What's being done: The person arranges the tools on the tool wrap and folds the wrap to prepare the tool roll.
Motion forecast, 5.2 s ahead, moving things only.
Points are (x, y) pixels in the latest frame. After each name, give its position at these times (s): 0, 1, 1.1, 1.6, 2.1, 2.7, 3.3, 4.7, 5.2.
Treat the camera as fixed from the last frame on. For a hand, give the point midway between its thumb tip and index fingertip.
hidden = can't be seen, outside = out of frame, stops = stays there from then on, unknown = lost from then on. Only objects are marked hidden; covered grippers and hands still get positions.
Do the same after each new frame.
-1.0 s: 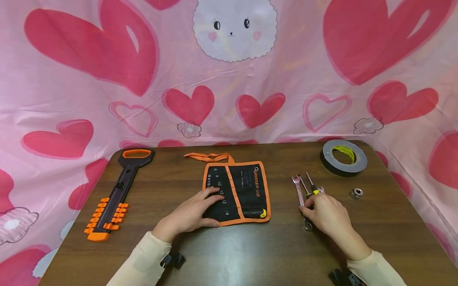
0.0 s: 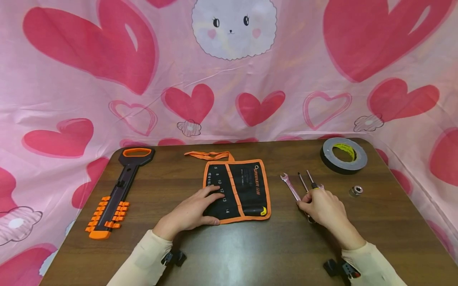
silver combination wrench: (297, 197) (297, 190) (297, 188) (290, 190) (282, 191) (274, 193) (267, 198) (252, 198) (247, 198)
right hand: (301, 208) (302, 198) (303, 196) (300, 192) (293, 195) (281, 200) (272, 202) (267, 201) (267, 201)

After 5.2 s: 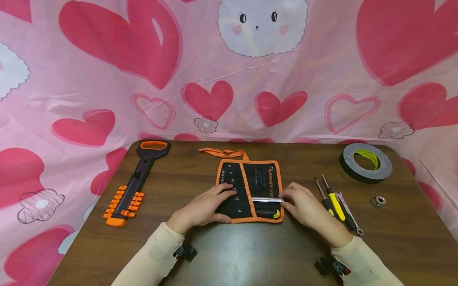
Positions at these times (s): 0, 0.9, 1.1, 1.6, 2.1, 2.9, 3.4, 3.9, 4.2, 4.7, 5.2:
right hand: (281, 204) (268, 202) (266, 203) (267, 203) (281, 203) (298, 202) (314, 205) (324, 208) (327, 210) (333, 216) (336, 219)

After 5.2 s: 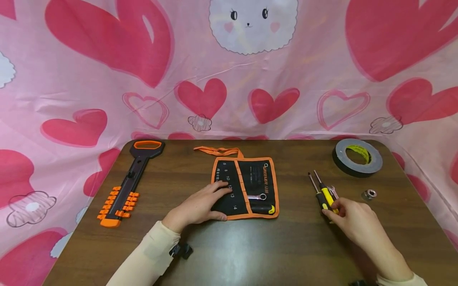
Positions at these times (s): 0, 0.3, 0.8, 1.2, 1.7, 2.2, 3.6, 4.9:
black-handled screwdriver with yellow accents: (321, 198) (319, 197) (315, 197) (315, 194) (315, 190) (305, 191) (282, 185) (262, 185)
right hand: (329, 213) (330, 216) (330, 215) (332, 212) (331, 208) (323, 202) (301, 188) (279, 187)

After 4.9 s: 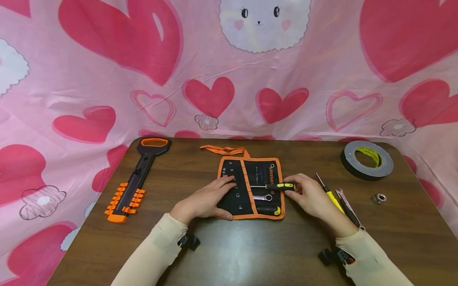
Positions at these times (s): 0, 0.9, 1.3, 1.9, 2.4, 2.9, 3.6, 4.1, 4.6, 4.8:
black-handled screwdriver with yellow accents: (270, 187) (255, 185) stops
right hand: (285, 188) (272, 187) (270, 187) (270, 186) (270, 186) stops

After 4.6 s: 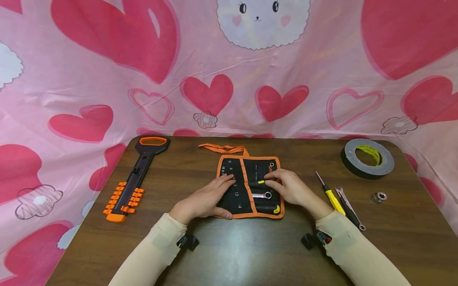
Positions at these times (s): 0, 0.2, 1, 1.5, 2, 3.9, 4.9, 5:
right hand: (266, 182) (266, 183) (265, 184) (267, 182) (284, 186) (333, 197) (336, 208) (337, 208)

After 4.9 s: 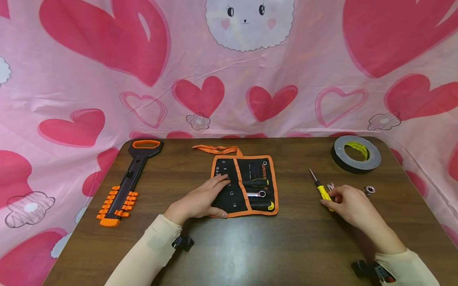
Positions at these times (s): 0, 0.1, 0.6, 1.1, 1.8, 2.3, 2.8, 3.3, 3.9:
yellow-handled screwdriver: (321, 189) (320, 189) (319, 185) (314, 180) (305, 173) (289, 171) (278, 170) (269, 173) (263, 174)
right hand: (328, 203) (328, 203) (329, 196) (327, 190) (320, 178) (304, 174) (292, 173) (282, 174) (275, 174)

